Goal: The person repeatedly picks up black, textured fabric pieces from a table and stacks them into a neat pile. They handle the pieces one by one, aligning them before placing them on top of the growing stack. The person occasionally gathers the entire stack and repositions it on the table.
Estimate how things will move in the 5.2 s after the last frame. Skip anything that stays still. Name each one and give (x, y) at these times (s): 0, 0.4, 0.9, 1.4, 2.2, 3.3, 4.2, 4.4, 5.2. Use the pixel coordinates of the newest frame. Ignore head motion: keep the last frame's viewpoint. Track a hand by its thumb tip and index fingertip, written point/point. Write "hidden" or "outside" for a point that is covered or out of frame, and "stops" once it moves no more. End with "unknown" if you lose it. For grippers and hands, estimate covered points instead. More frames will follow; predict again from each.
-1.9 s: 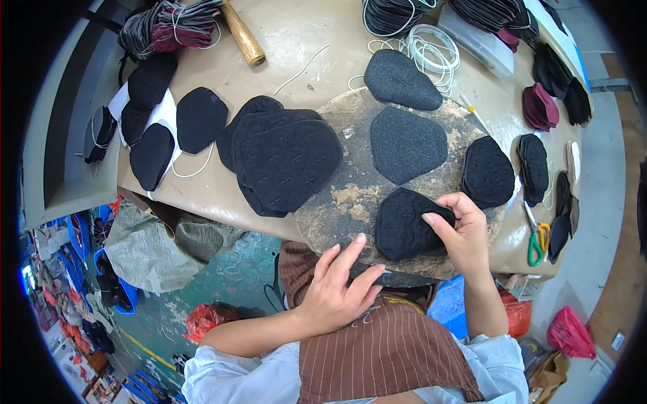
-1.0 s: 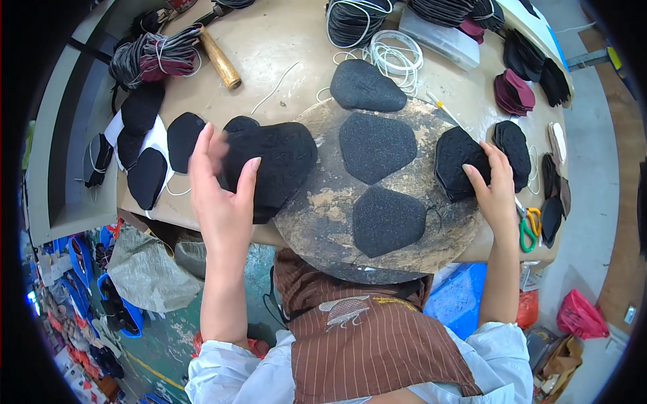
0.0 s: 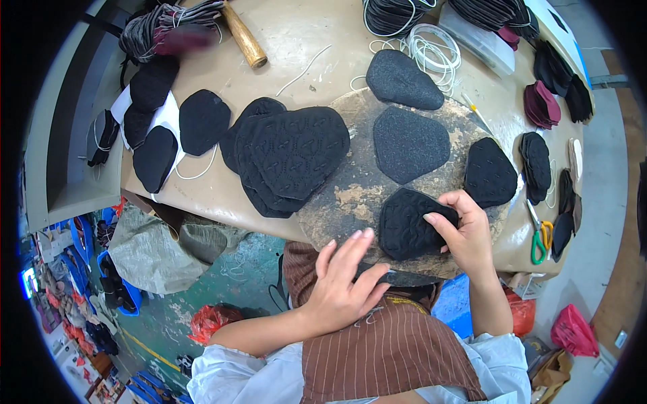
black embossed fabric piece: (416, 224) (414, 220) (300, 156) (296, 153) (296, 153) (296, 153) hidden hidden hidden
black embossed fabric piece: (491, 172) (491, 172) (491, 172) (491, 172) (415, 227) (419, 221) (293, 157) stops
black embossed fabric piece: hidden hidden hidden hidden (491, 172) (491, 172) (491, 171) (491, 212) (414, 226)
dark gray foam pad: (410, 144) (410, 144) (410, 144) (410, 144) (410, 144) (410, 144) (418, 202) (412, 221) hidden
left hand: (380, 287)/(383, 265) (411, 288)/(408, 231) (293, 165)/(256, 114) (381, 278)/(393, 250) (372, 284)/(379, 263) (410, 249)/(404, 188) (400, 252)/(408, 235) (384, 284)/(393, 261) (378, 284)/(383, 262)
right hand: (428, 216)/(436, 206) (433, 215)/(445, 205) (497, 179)/(514, 159) (496, 176)/(512, 156) (427, 213)/(434, 202) (435, 226)/(448, 220) (501, 178)/(518, 165) (504, 209)/(513, 194) (428, 216)/(434, 203)

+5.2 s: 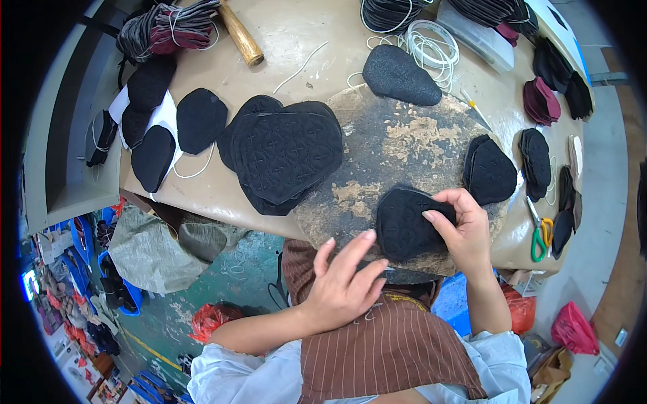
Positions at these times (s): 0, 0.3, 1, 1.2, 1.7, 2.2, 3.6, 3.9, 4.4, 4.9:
black embossed fabric piece: (413, 223) (413, 217) (285, 147) (285, 147) (285, 147) (285, 147) hidden hidden hidden hidden
black embossed fabric piece: (491, 171) (491, 171) (493, 172) (494, 176) (415, 222) (414, 218) (302, 152) stops
black embossed fabric piece: hidden hidden hidden hidden (492, 172) (492, 172) (492, 172) (492, 173) (499, 206) (419, 226)
dark gray foam pad: (399, 76) (399, 76) (399, 76) (399, 76) (399, 76) (399, 76) (410, 113) (415, 213) (414, 223) hidden
left hand: (378, 282)/(382, 259) (405, 284)/(405, 236) (299, 190)/(286, 148) (382, 275)/(391, 245) (374, 279)/(372, 257) (392, 289)/(399, 243) (404, 139)/(401, 136) (407, 257)/(424, 234) (381, 289)/(392, 259) (378, 285)/(388, 259)
right hand: (428, 213)/(434, 200) (428, 212)/(437, 201) (499, 177)/(514, 162) (505, 183)/(519, 178) (424, 212)/(435, 202) (422, 211)/(433, 202) (501, 186)/(514, 171) (498, 181)/(515, 162) (507, 208)/(516, 200) (433, 216)/(439, 205)

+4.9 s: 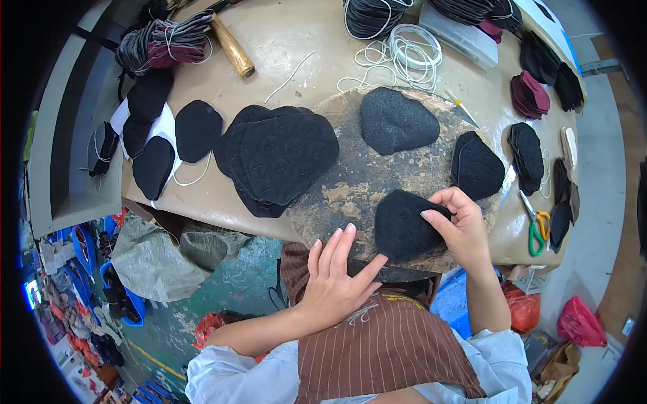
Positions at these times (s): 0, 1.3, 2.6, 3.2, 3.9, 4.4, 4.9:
black embossed fabric piece: (409, 224) (401, 250) (288, 158) (288, 158) (288, 158) (288, 158) hidden
black embossed fabric piece: (478, 166) (478, 166) (522, 183) (406, 227) (403, 226) (409, 228) (300, 156)
dark gray foam pad: (397, 120) (397, 120) (436, 164) hidden hidden hidden hidden
dark gray foam pad: hidden hidden (371, 156) (404, 176) stops
left hand: (374, 285)/(383, 259) (371, 235)/(352, 196) (393, 216)/(419, 201) (380, 288)/(391, 265) (374, 287)/(384, 267) (413, 265)/(407, 219) (365, 220)/(369, 173)
right hand: (425, 214)/(429, 203) (445, 246)/(453, 239) (530, 196)/(537, 183) (422, 215)/(420, 204) (421, 216)/(423, 204) (432, 228)/(447, 221) (479, 173)/(498, 150)

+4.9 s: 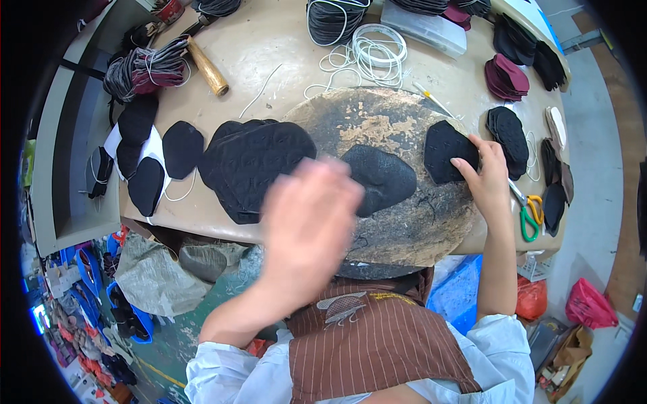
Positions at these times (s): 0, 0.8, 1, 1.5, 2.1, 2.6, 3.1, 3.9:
black embossed fabric piece: (450, 153) (382, 208) (379, 205) (379, 203) (397, 202) (241, 143) (225, 135) (225, 135)
left hand: (338, 220)/(332, 174) (367, 284)/(358, 242) (367, 284)/(359, 243) (371, 284)/(354, 237) (415, 229)/(390, 156) (223, 159)/(191, 127) (275, 209)/(263, 191) (164, 193)/(153, 185)
right hand: (458, 163)/(475, 137) (396, 195)/(393, 185) (390, 191)/(389, 182) (386, 190)/(387, 182) (413, 197)/(420, 194) (458, 194)/(464, 182) (455, 156)/(464, 146) (469, 141)/(468, 136)

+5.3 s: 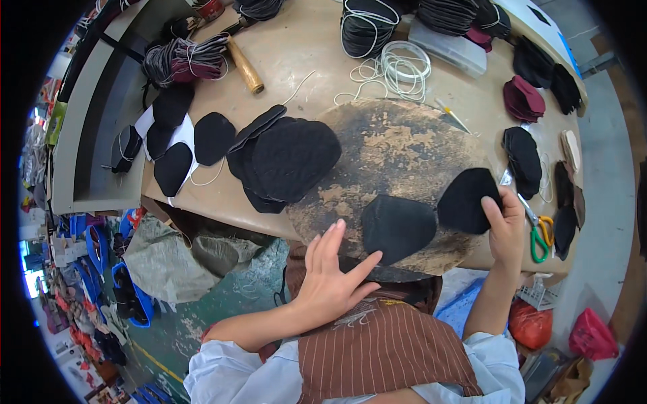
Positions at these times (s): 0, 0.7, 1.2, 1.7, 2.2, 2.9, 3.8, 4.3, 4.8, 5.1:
black embossed fabric piece: (469, 201) (400, 229) (398, 227) (399, 223) (395, 257) (257, 153) stops
black embossed fabric piece: hidden (521, 157) (521, 157) (521, 157) (521, 157) (525, 153) (404, 231) (402, 228) (401, 229) (394, 258)
left hand: (372, 284)/(379, 255) (366, 289)/(367, 264) (373, 293)/(381, 274) (389, 294)/(399, 252) (391, 263)/(380, 209) (360, 273)/(367, 246) (364, 281)/(375, 261) (375, 291)/(384, 255) (398, 290)/(399, 239) (385, 255)/(366, 200)
right hand: (477, 203)/(478, 191) (411, 224)/(416, 213) (412, 227)/(418, 215) (411, 226)/(420, 216) (426, 251)/(436, 244) (524, 164)/(550, 157) (410, 224)/(415, 209) (407, 225)/(414, 210) (419, 220)/(431, 217) (421, 244)/(439, 236)

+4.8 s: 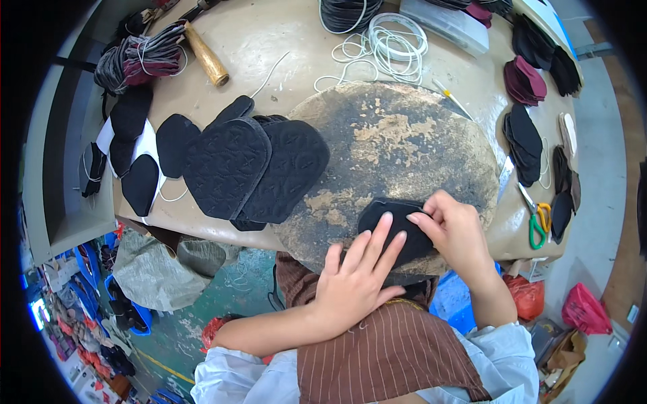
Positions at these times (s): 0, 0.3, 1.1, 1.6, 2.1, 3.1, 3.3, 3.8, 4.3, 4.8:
black embossed fabric piece: (397, 228) (395, 271) (335, 203) (249, 165) (249, 165) (249, 165) (249, 165) (249, 165) hidden hidden
black embossed fabric piece: (524, 138) (524, 138) (523, 130) (416, 237) (397, 233) (396, 232) (397, 229) (400, 250) (241, 164) (241, 164)
left hand: (397, 291)/(396, 241) (385, 269)/(362, 213) (287, 169)/(275, 130) (298, 249)/(291, 230) (317, 272)/(317, 258) (349, 276)/(355, 255) (380, 290)/(391, 247) (388, 258)/(372, 215) (176, 174)/(145, 153) (157, 199)/(151, 191)
right hand: (417, 219)/(429, 214) (423, 250)/(441, 241) (527, 131)/(545, 128) (449, 223)/(445, 215) (419, 227)/(421, 223) (418, 228)/(420, 224) (416, 229)/(419, 225) (425, 258)/(437, 247) (524, 138)/(538, 132) (505, 148)/(510, 134)

